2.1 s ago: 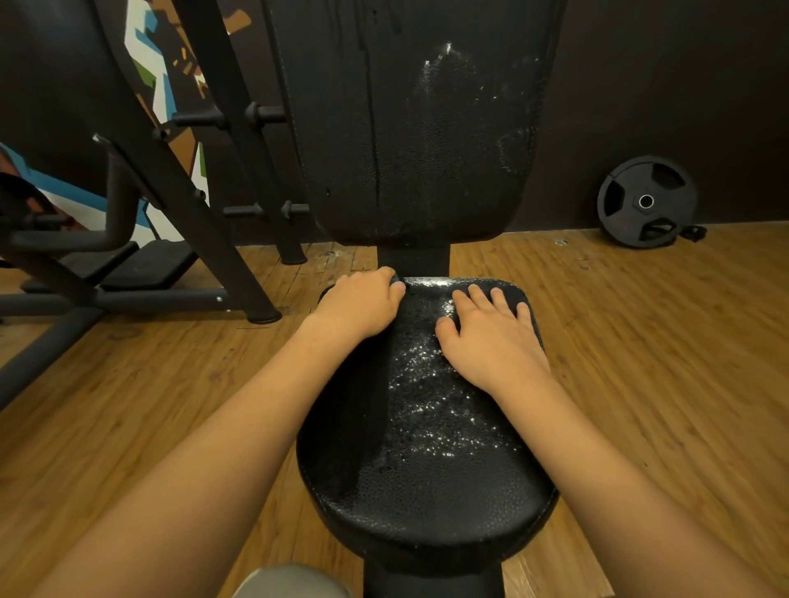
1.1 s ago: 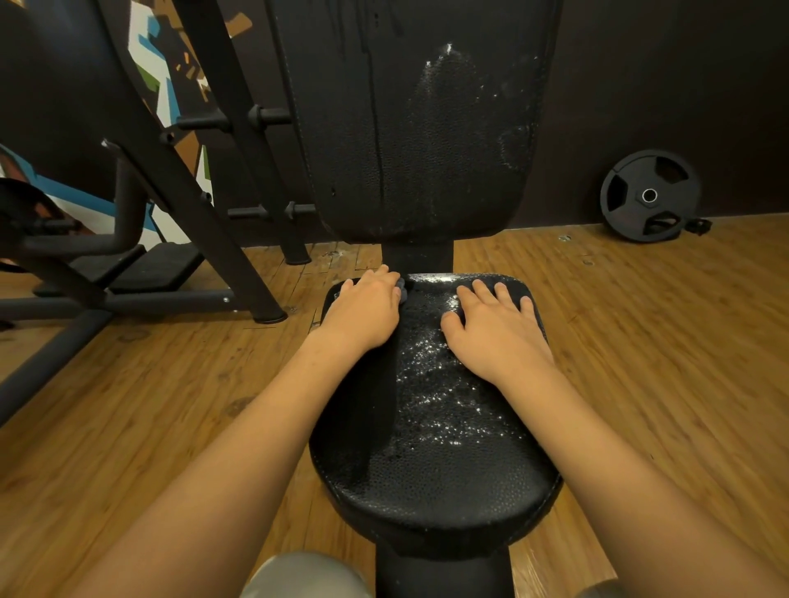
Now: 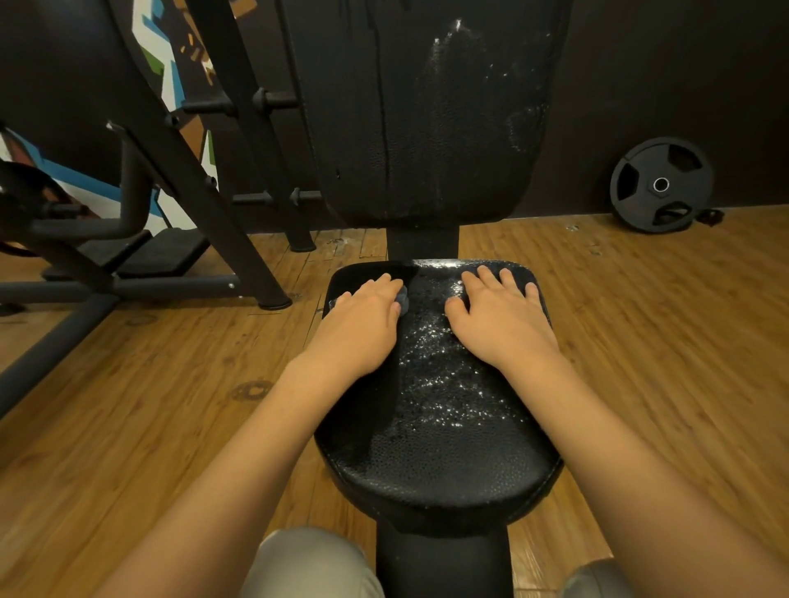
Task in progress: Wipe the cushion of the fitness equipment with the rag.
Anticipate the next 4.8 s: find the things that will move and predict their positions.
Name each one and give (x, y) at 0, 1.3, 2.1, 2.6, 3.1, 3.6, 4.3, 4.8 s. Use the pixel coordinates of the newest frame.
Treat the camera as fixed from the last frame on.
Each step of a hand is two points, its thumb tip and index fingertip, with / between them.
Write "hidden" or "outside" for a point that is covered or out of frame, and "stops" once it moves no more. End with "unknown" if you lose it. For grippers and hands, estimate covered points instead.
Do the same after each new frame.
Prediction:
dark blue-gray rag: (402, 300) (405, 308) (401, 343) (404, 359) (405, 374) (408, 390) (413, 403) (408, 306)
left hand: (392, 302)/(396, 273) (399, 314)/(396, 280) (389, 345)/(392, 305) (393, 366)/(394, 318) (391, 378)/(397, 325) (398, 398)/(393, 338) (404, 424)/(393, 375) (404, 310)/(392, 279)

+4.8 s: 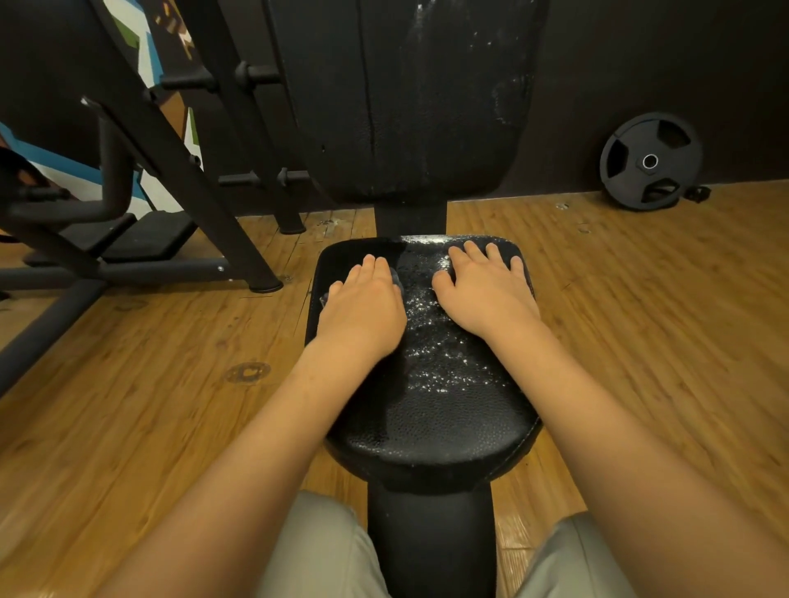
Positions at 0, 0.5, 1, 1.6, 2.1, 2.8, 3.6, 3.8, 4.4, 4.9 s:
dark blue-gray rag: (396, 280) (400, 246) (404, 233) (401, 248) (403, 251) (402, 261) (405, 260) (403, 273) (406, 289) (407, 291)
left hand: (391, 284)/(380, 254) (396, 248)/(388, 229) (399, 239)/(395, 228) (392, 249)/(392, 226) (392, 251)/(394, 224) (389, 267)/(389, 233) (400, 263)/(388, 230) (396, 282)/(385, 247) (399, 295)/(392, 260) (401, 299)/(393, 263)

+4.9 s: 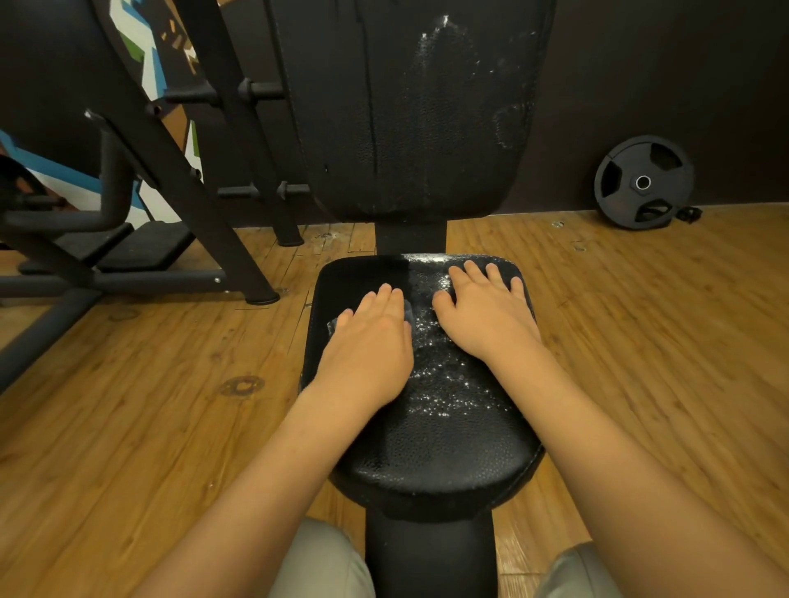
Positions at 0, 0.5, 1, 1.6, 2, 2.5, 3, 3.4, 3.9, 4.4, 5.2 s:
dark blue-gray rag: (407, 312) (407, 305) (405, 307) (403, 318) (402, 325) (403, 358) (406, 408) (412, 318) (414, 287) (416, 263) (415, 260)
left hand: (401, 320)/(393, 283) (401, 313)/(392, 280) (399, 311)/(392, 282) (396, 323)/(388, 288) (394, 331)/(389, 295) (392, 360)/(389, 312) (397, 430)/(395, 387) (407, 328)/(400, 289) (414, 264)/(404, 253) (409, 264)/(404, 253) (408, 265)/(404, 243)

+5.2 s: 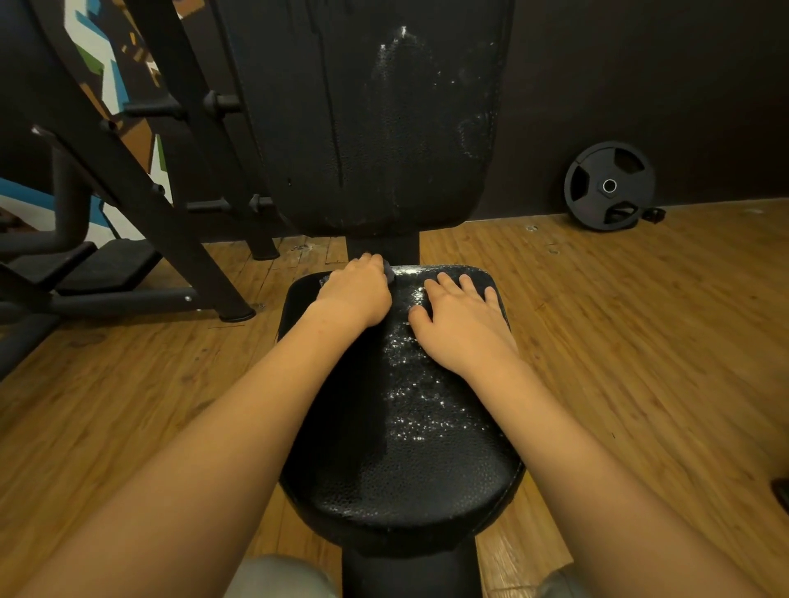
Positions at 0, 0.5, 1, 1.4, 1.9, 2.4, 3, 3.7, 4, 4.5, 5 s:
dark blue-gray rag: (387, 273) (388, 273) (389, 280) (390, 275) (389, 281) (389, 303) (389, 309) (395, 309) (397, 339) (401, 356) (401, 369)
left hand: (381, 279)/(376, 256) (382, 278)/(374, 249) (382, 282)/(375, 253) (389, 272)/(381, 254) (383, 278)/(382, 260) (377, 304)/(377, 274) (379, 314)/(379, 281) (390, 313)/(385, 279) (389, 343)/(389, 303) (393, 356)/(390, 314) (391, 372)/(390, 322)

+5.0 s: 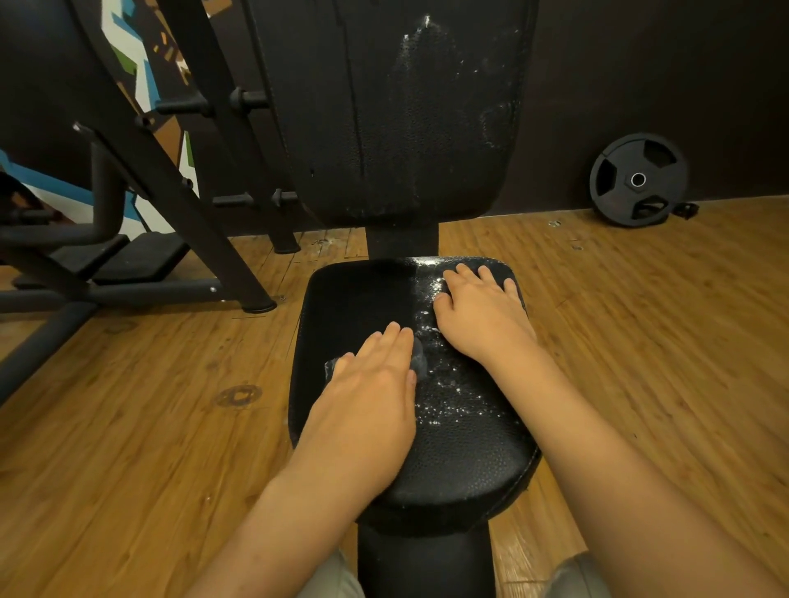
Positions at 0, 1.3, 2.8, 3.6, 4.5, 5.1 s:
dark blue-gray rag: (418, 358) (422, 370) (381, 430) (381, 430) (372, 362) (363, 357)
left hand: (408, 358)/(408, 311) (419, 370)/(414, 324) (373, 346)/(367, 306) (349, 302)/(342, 274) stops
right hand: (442, 291)/(448, 267) (444, 293)/(448, 269) (445, 292)/(446, 271) (367, 432)/(345, 354) (351, 397)/(370, 328) (351, 355)/(374, 302)

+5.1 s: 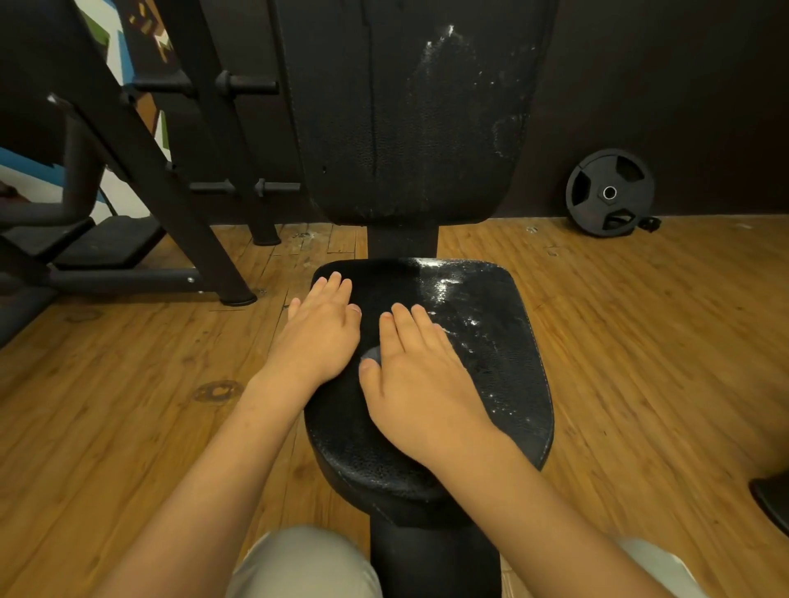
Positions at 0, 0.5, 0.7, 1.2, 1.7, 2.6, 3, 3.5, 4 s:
dark blue-gray rag: (374, 355) (379, 325) (376, 299) (380, 276) (383, 270) hidden hidden hidden (382, 280)
left hand: (353, 301)/(346, 272) (352, 302)/(344, 271) (353, 303)/(345, 271) (359, 304)/(346, 272) (377, 322)/(356, 286) (373, 320)/(356, 283) stops
right hand: (367, 353)/(387, 302) (382, 327)/(395, 283) (379, 298)/(392, 261) (383, 277)/(395, 247) (385, 273)/(398, 249) (372, 267)/(393, 250) (377, 262)/(396, 238) (380, 263)/(397, 242) (383, 281)/(398, 253)

